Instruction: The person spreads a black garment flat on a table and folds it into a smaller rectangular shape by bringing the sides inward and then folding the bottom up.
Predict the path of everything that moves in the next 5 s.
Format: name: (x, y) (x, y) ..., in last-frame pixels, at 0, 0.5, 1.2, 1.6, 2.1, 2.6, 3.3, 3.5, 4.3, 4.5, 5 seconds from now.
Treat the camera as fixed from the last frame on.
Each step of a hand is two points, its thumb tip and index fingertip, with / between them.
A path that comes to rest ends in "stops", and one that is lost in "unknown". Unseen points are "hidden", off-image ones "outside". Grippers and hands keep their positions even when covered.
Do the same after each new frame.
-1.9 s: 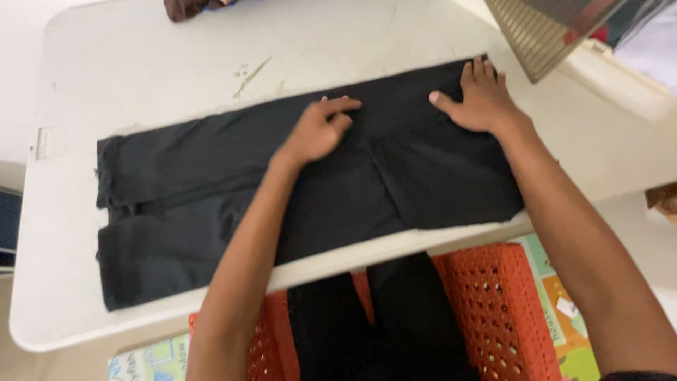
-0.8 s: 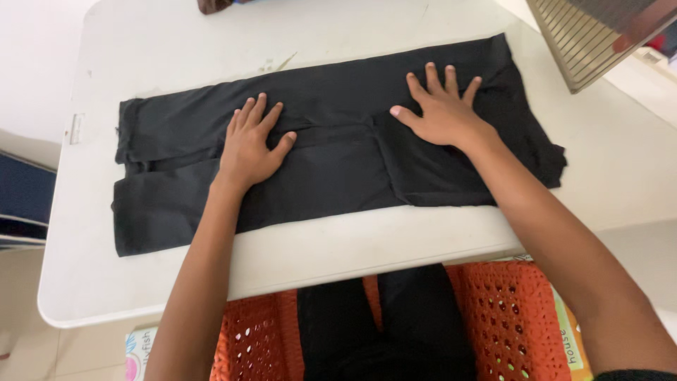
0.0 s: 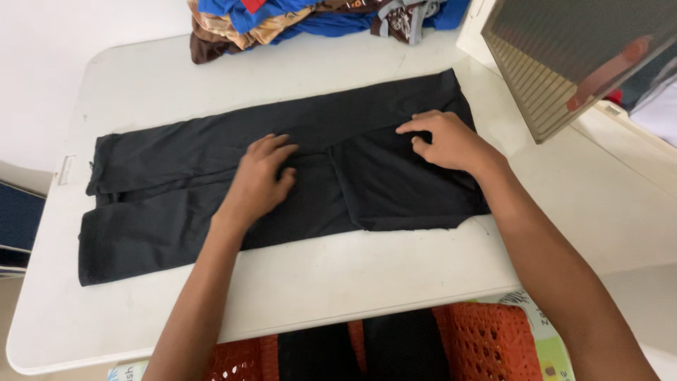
black shirt: (301, 175) (293, 169) (298, 159) (298, 164) (295, 164) (291, 163) (289, 165) (289, 165) (292, 168) stops
left hand: (290, 173)/(295, 146) (361, 198)/(363, 191) (380, 125)/(369, 147) (387, 161)/(374, 149) (369, 106)/(357, 117) (353, 102)/(338, 97) (344, 112)/(344, 104) (343, 112)/(340, 103) (381, 136)/(363, 110) stops
right hand: (415, 145)/(400, 132) (409, 132)/(401, 122) (429, 121)/(433, 117) (466, 177)/(474, 164) (463, 91)/(475, 95) (437, 96)/(445, 76) (431, 104)/(430, 86) (428, 104)/(432, 79) (407, 133)/(414, 105) (417, 113)/(431, 97) (408, 111)/(411, 91)

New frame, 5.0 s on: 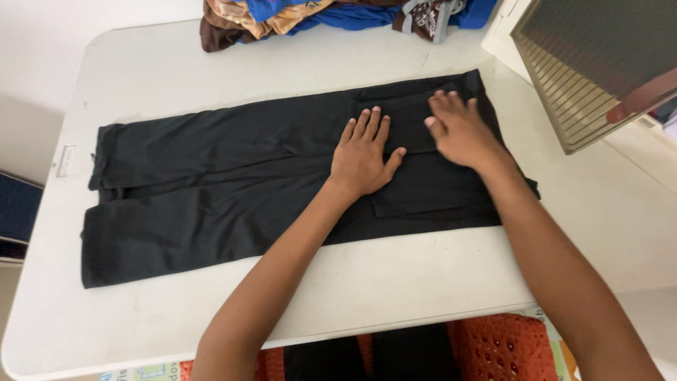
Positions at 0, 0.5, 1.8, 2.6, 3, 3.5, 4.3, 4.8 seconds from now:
black shirt: (307, 173) (309, 173) (314, 166) (317, 170) (317, 159) (326, 168) (322, 171) (335, 173)
left hand: (401, 150)/(383, 116) (401, 151)/(382, 116) (242, 167)/(238, 154) (165, 153)/(163, 148) (108, 176)/(97, 182) (130, 165)/(119, 180) (145, 155)/(130, 155) (115, 172)/(105, 161)
right hand: (431, 120)/(435, 97) (401, 131)/(400, 108) (421, 126)/(429, 98) (234, 181)/(237, 151) (236, 179)/(238, 149) (236, 184)/(235, 152) (186, 173)/(188, 156) (151, 161)/(168, 163)

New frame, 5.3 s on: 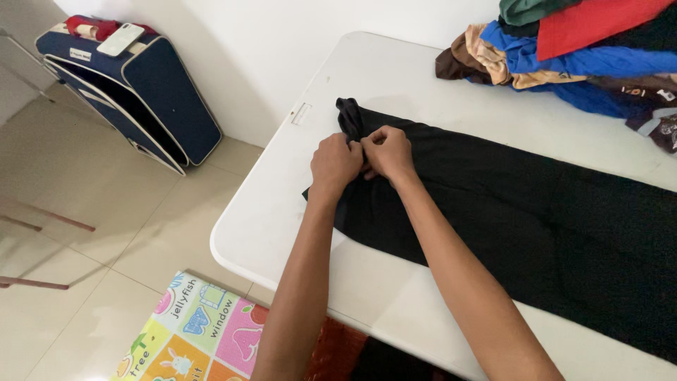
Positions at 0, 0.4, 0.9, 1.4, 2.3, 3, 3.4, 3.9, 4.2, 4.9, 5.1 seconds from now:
black shirt: (502, 225) (504, 224) (505, 229) (528, 232) (560, 237) (580, 242) (585, 245) (581, 254) (587, 255) (605, 255) (598, 254)
left hand: (353, 144)/(347, 153) (352, 143)/(363, 137) (356, 144)/(372, 138) (352, 132)/(359, 120) (423, 161)/(431, 146) (458, 178)/(458, 159) (486, 181)/(483, 162) (558, 174)/(563, 158) (559, 174)/(564, 159) (566, 186)/(564, 173) (556, 187)/(559, 169)
right hand: (361, 140)/(364, 144) (373, 134)/(372, 136) (369, 126)/(380, 124) (392, 140)/(396, 123) (504, 170)/(504, 154) (602, 202)/(606, 183) (600, 206)/(596, 198) (605, 207)/(602, 204) (655, 212)/(651, 205) outside outside

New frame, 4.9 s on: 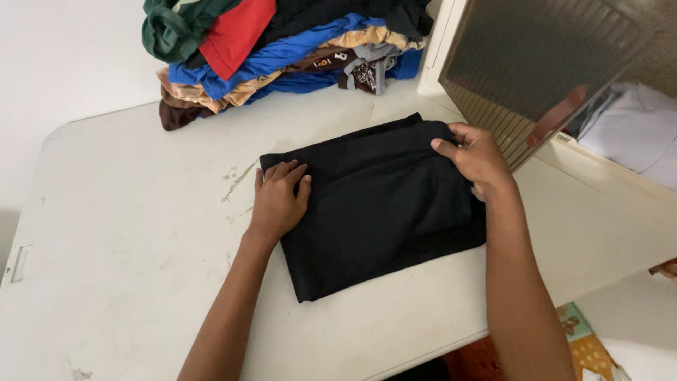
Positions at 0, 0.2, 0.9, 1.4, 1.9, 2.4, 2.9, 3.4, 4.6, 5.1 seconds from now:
left hand: (307, 178)/(304, 167) (306, 182)/(301, 165) (313, 160)/(309, 152) (313, 145)/(311, 145) (378, 184)/(372, 159) (375, 213)/(372, 194) (391, 254)/(388, 247) (401, 267)/(390, 249) (393, 244)/(389, 230) (385, 248)/(366, 212)
right hand: (432, 145)/(433, 135) (428, 158)/(431, 153) (417, 142)/(419, 126) (421, 139)/(423, 126) (422, 145)/(423, 129) (427, 177)/(444, 153) (453, 206)/(465, 203) (483, 207)/(489, 199) (486, 208)/(488, 194) (411, 228)/(415, 199)

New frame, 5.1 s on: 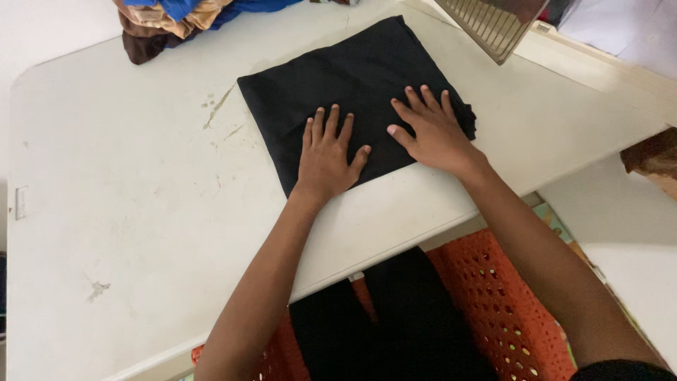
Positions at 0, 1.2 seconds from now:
left hand: (366, 148)/(347, 114) (320, 121)/(291, 95)
right hand: (392, 127)/(397, 100) (352, 74)/(363, 49)

